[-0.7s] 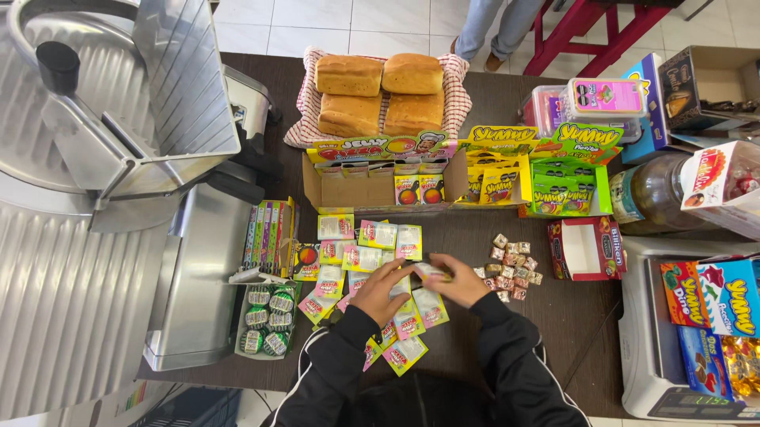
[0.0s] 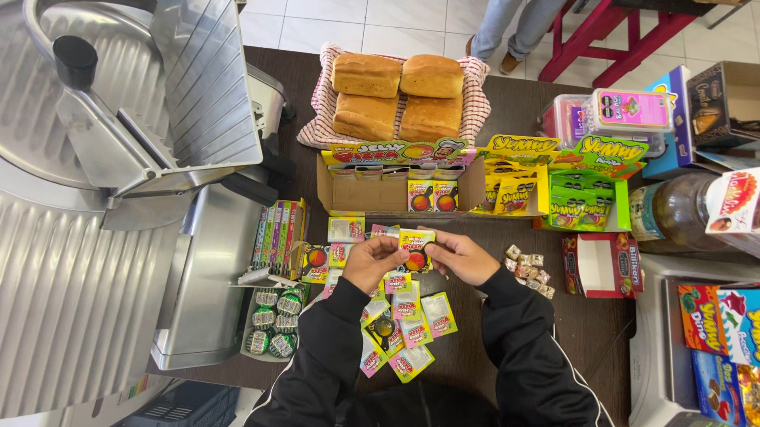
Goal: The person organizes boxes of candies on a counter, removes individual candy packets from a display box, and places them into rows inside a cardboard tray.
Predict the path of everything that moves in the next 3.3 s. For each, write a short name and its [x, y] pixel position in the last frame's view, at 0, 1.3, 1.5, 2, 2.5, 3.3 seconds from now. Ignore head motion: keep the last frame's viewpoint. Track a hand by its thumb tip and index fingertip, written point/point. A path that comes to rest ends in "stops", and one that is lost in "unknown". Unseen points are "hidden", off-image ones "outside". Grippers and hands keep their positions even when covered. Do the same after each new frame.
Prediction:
yellow jelly pizza candy packet: [416, 250] [397, 191] [395, 193] [388, 196] [388, 199] [395, 200]
left hand: [408, 255]/[402, 245] [411, 178]/[380, 183] [400, 187]/[383, 192] [384, 196]/[369, 189] [376, 195]/[370, 193] [381, 192]/[381, 196]
right hand: [427, 248]/[419, 230] [440, 215]/[435, 211] [439, 217]/[434, 212] [441, 219]/[435, 215] [438, 219]/[431, 215] [444, 228]/[437, 223]

